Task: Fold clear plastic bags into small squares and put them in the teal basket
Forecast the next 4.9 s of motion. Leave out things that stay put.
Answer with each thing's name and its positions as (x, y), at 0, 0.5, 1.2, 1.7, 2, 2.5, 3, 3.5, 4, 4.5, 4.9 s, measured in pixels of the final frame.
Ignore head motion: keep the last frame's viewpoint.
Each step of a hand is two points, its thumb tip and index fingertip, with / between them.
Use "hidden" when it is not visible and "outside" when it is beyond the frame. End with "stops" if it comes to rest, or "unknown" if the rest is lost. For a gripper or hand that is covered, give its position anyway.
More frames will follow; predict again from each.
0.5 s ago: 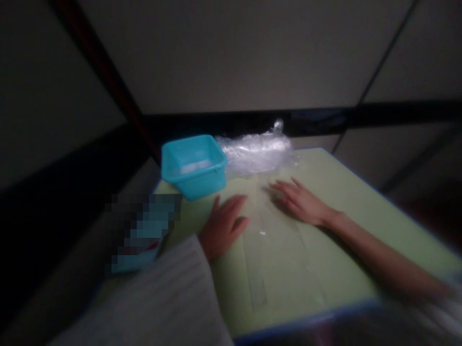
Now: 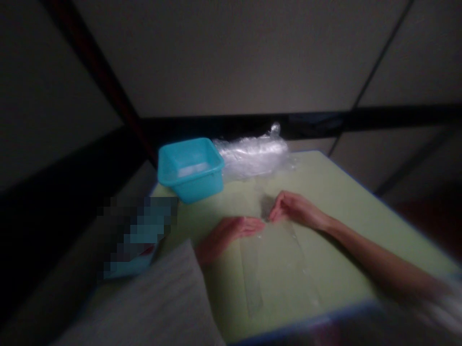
clear plastic bag: (274, 246) (274, 243) (272, 244) (273, 244) (270, 230) (269, 212) (266, 206) (262, 208) (261, 210) stops
left hand: (249, 215)/(263, 222) (244, 206)/(262, 219) (248, 209)/(267, 224) (249, 210)/(267, 225) (246, 232)/(269, 229) (257, 224)/(265, 231) (254, 211)/(262, 219) (245, 215)/(257, 215) (240, 213)/(227, 194) (251, 229)/(254, 209) (259, 250)/(258, 216)
right hand: (284, 198)/(279, 208) (281, 208)/(283, 222) (306, 337)/(301, 313) (308, 289)/(307, 298) (299, 245)/(300, 245) (328, 248)/(288, 212) (285, 207)/(287, 212) (282, 208)/(285, 197) (286, 209)/(287, 192) (277, 226)/(268, 202) (277, 250)/(265, 208)

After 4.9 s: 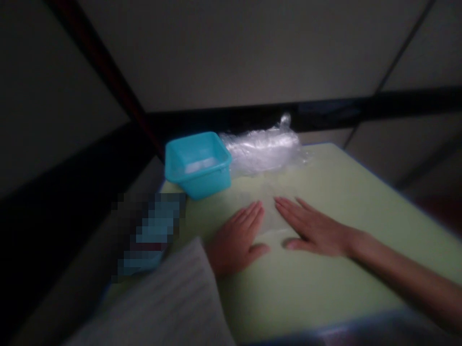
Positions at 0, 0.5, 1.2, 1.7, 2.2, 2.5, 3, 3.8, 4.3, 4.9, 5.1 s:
clear plastic bag: (269, 211) (269, 212) (269, 209) (276, 207) (283, 220) (274, 234) (281, 231) (271, 234) (270, 232) stops
left hand: (268, 249)/(267, 214) (265, 248)/(270, 215) (264, 255)/(269, 219) (251, 222)/(255, 218) (249, 219)/(247, 232) (250, 208)/(242, 217) (254, 239)/(240, 199) (235, 200)/(228, 192) (239, 210)/(242, 203) (239, 208)/(243, 216) (240, 208)/(243, 217)
right hand: (287, 249)/(275, 206) (292, 246)/(277, 205) (300, 225)/(306, 230) (306, 207)/(304, 212) (312, 195)/(315, 199) (293, 196)/(300, 203) (295, 195)/(301, 200) (297, 232)/(282, 206) (295, 245)/(275, 200) unknown

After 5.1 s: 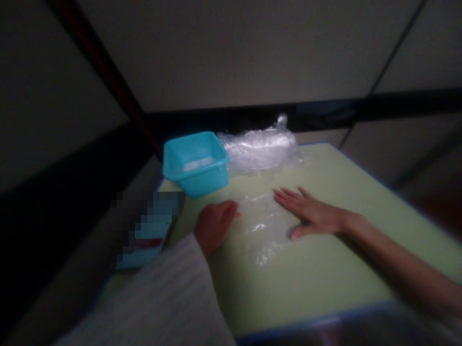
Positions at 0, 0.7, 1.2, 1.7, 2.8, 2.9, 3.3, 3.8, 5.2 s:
right hand: (292, 239)/(275, 197) (293, 234)/(274, 214) (302, 246)/(297, 244) (298, 239)/(305, 246) (295, 303)/(261, 263) (293, 310)/(259, 270) (306, 322)/(295, 317) (304, 245)/(296, 236) (298, 244)/(306, 249)

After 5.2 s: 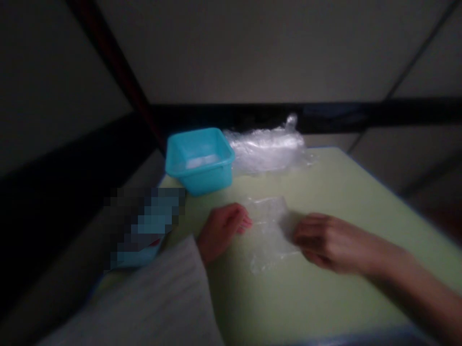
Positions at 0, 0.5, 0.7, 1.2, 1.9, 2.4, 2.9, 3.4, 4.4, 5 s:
clear plastic bag: (270, 233) (269, 226) (269, 230) (267, 220) (263, 215) (262, 211) (273, 221) (274, 221) (271, 222) (280, 223)
left hand: (247, 211)/(247, 221) (247, 212)/(247, 220) (247, 212)/(247, 221) (241, 209)/(242, 218) (240, 208)/(239, 215) (239, 204)/(237, 208) (249, 216)/(252, 201) (255, 225)/(258, 201) (253, 222)/(258, 203) (306, 241)/(282, 203)
right hand: (303, 253)/(311, 259) (304, 242)/(303, 244) (299, 237)/(294, 236) (300, 224)/(295, 226) (287, 208)/(292, 201) (289, 205)/(290, 199) (292, 209)/(288, 196) (293, 203)/(292, 193) (277, 223)/(269, 199) (276, 226)/(268, 204)

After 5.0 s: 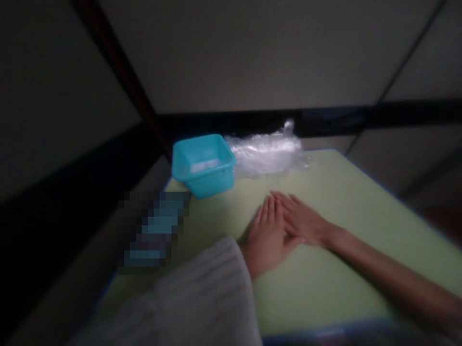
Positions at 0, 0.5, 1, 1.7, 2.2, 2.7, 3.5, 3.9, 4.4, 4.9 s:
clear plastic bag: (280, 222) (279, 225) (274, 222) (279, 223) (270, 228) stops
left hand: (304, 239)/(281, 203) (291, 242)/(275, 211) (278, 251)/(267, 218) (255, 243)/(262, 214) (233, 217)/(244, 199) (284, 290)/(294, 246) (290, 311)/(297, 254) unknown
right hand: (276, 226)/(268, 204) (278, 220)/(270, 200) (282, 216)/(275, 194) (297, 195)/(288, 190) (294, 223)/(293, 225) (296, 228)/(300, 229) (303, 246)/(309, 242) (314, 249)/(306, 253) (311, 247)/(305, 253) (311, 246)/(303, 252)

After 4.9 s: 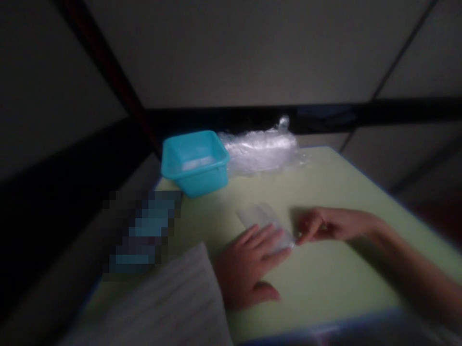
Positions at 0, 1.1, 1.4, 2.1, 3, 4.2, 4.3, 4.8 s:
right hand: (306, 245)/(298, 251) (307, 247)/(295, 253) (307, 252)/(305, 259) (308, 247)/(301, 250) (297, 249)/(300, 252) (287, 254)/(293, 258) stops

